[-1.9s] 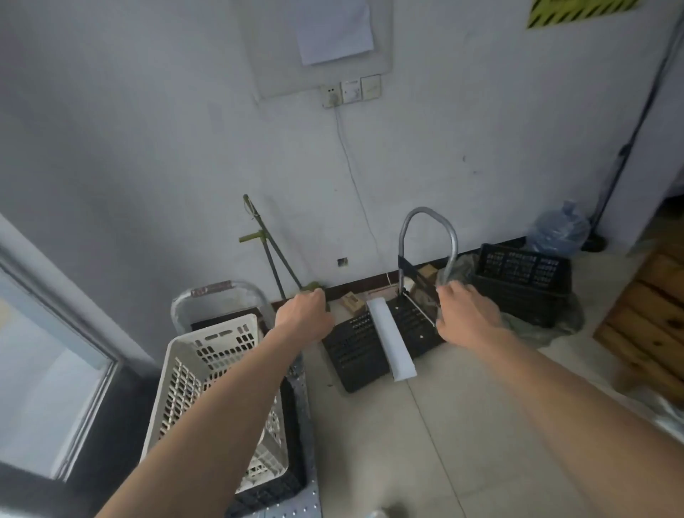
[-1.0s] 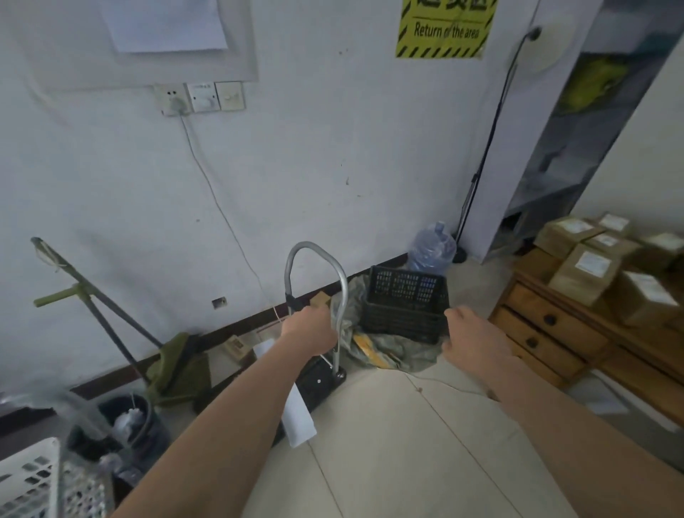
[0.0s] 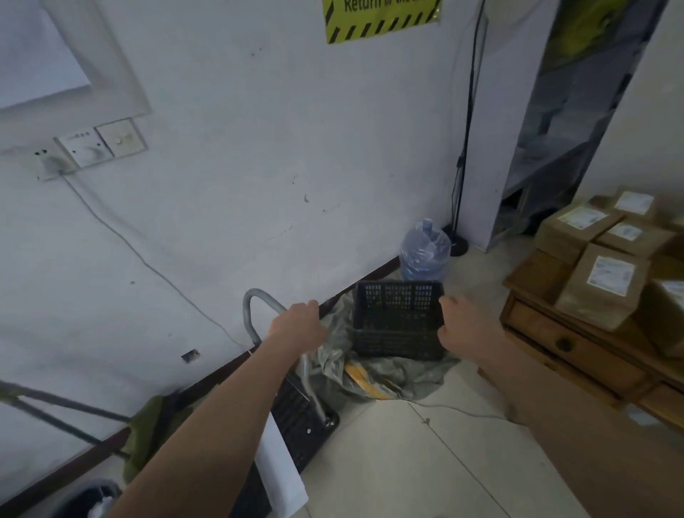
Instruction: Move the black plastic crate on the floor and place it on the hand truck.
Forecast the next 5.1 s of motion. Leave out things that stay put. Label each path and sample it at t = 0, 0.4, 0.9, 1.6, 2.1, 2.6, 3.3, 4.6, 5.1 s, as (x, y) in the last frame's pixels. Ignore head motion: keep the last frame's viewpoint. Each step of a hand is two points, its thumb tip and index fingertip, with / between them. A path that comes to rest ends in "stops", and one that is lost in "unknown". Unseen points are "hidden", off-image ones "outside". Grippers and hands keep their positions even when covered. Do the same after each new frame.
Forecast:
black plastic crate: (398, 318) (398, 318) (398, 318) (398, 318) (398, 318) (399, 318) (402, 323) (402, 321) (391, 287)
left hand: (318, 321)/(312, 317) (363, 299)/(357, 278) (358, 261)/(351, 256) (356, 237)/(351, 235) (368, 282)/(362, 279) (358, 314)/(352, 311) (355, 320)/(351, 306) (354, 313)/(351, 314) (335, 275)/(334, 275)
right hand: (440, 322)/(441, 311) (476, 291)/(480, 285) (450, 257)/(451, 252) (433, 233)/(436, 230) (442, 289)/(443, 286) (433, 314)/(437, 309) (439, 318)/(442, 311) (440, 315)/(445, 301) (440, 270)/(443, 269)

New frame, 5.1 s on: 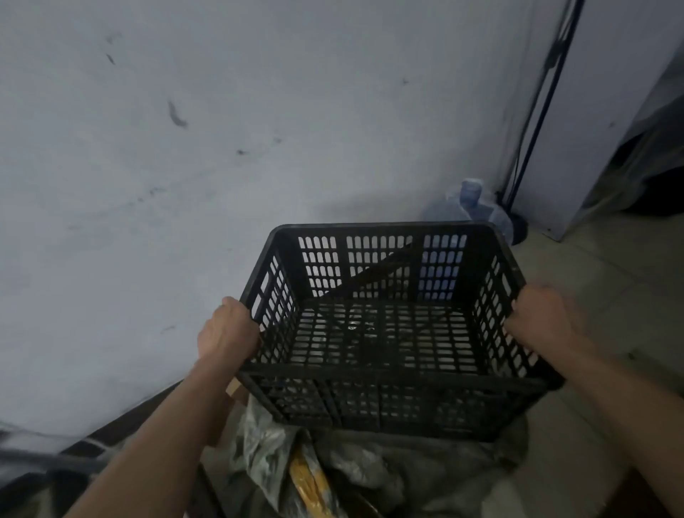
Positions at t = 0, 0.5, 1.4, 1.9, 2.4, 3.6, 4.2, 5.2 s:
black plastic crate: (387, 329) (334, 133) hidden hidden hidden hidden hidden hidden
left hand: (238, 319)/(235, 317) outside unknown
right hand: (513, 319)/(525, 320) outside unknown

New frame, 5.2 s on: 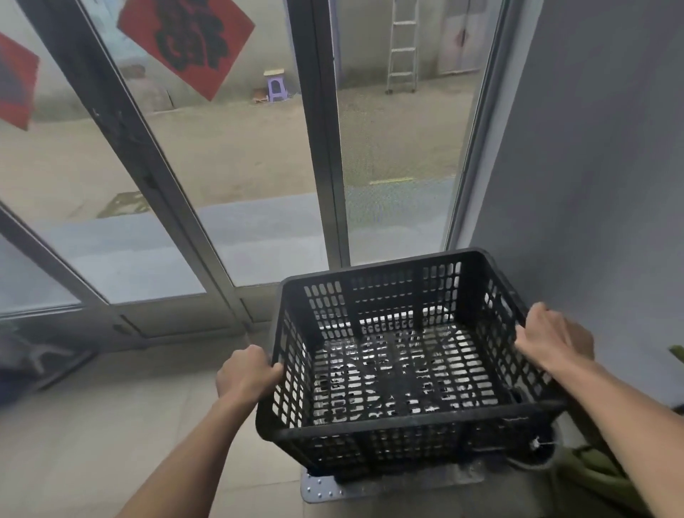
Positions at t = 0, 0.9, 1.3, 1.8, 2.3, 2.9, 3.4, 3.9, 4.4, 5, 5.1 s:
black plastic crate: (398, 363) (400, 342) stops
left hand: (276, 363)/(259, 377) (296, 345)/(283, 358) (300, 343)/(289, 357) (300, 341)/(290, 356) (301, 345)/(295, 360) stops
right hand: (520, 324)/(539, 328) (499, 303)/(513, 304) (503, 299)/(517, 300) (498, 304)/(512, 305) (496, 307)/(508, 308) (494, 308)/(507, 308) (494, 308)/(506, 306) (495, 308)/(507, 307) (492, 306)/(505, 305) (494, 314)/(507, 309) (494, 308)/(506, 302)

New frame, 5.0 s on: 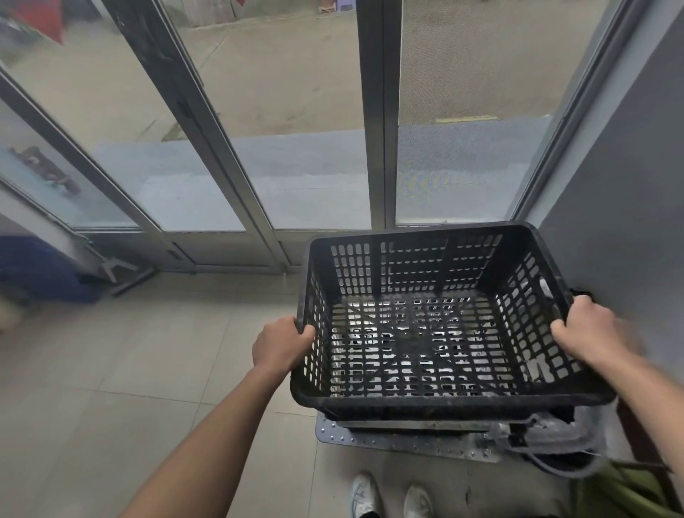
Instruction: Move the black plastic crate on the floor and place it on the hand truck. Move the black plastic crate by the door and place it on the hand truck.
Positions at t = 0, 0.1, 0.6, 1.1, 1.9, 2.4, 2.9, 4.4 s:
black plastic crate: (432, 324) (431, 324) (413, 336) stops
left hand: (306, 324)/(301, 337) (307, 325)/(300, 337) (297, 301)/(282, 302) (263, 261)/(255, 267) (254, 276)/(250, 278) (254, 267)/(248, 267) (235, 230)/(237, 228) (268, 152)/(268, 152)
right hand: (558, 323)/(578, 320) (560, 317)/(580, 312) (531, 303)/(537, 288) (484, 309)/(495, 296) (459, 363)/(479, 350) (441, 381)/(465, 364) (352, 323)/(375, 317) (322, 233)/(343, 239)

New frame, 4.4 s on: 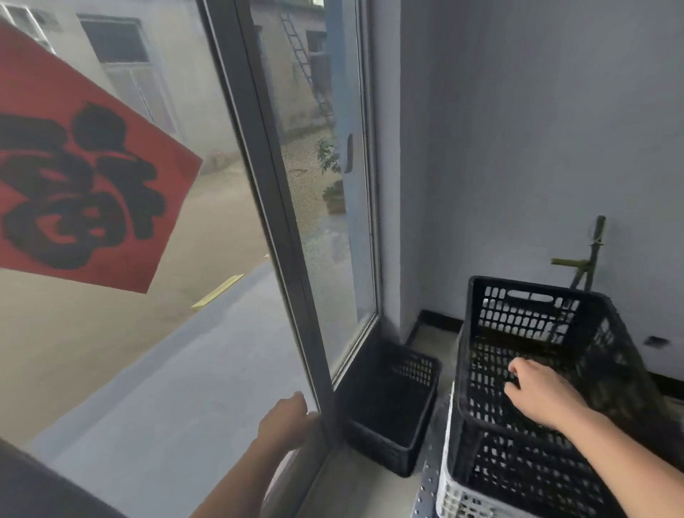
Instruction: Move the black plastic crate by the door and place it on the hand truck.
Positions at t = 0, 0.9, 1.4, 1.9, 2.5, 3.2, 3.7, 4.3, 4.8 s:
black plastic crate: (390, 406) (390, 406) (390, 406) (390, 406) (390, 406) (388, 403) (387, 400) (388, 403) (385, 387)
left hand: (311, 410)/(300, 414) (310, 354)/(306, 354) (318, 327)/(315, 325) (338, 368)/(335, 365) (353, 401)/(352, 398) (353, 400)/(352, 388) (351, 396)/(354, 380) (352, 397)/(355, 380) (349, 369)/(350, 358)
right hand: (506, 377)/(510, 364) (465, 344)/(469, 334) (423, 322)/(429, 317) (389, 404)/(394, 403) (409, 422)/(423, 416) (422, 420)/(432, 412) (420, 426)/(429, 404) (425, 422)/(434, 415) (426, 403)/(436, 392)

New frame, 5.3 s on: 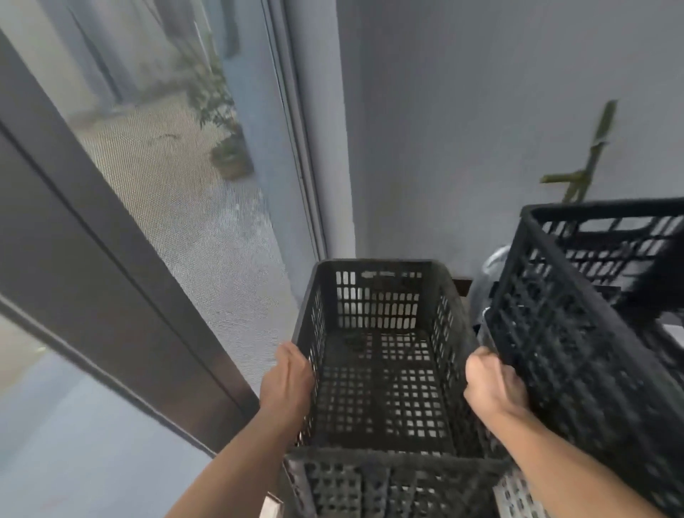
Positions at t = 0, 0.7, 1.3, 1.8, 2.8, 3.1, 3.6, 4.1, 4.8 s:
black plastic crate: (385, 385) (449, 234) outside hidden hidden hidden hidden hidden hidden
left hand: (287, 372)/(284, 347) (231, 261)/(225, 228) (225, 140)/(220, 125) unknown
right hand: (482, 377)/(488, 354) (606, 254)/(606, 222) outside unknown

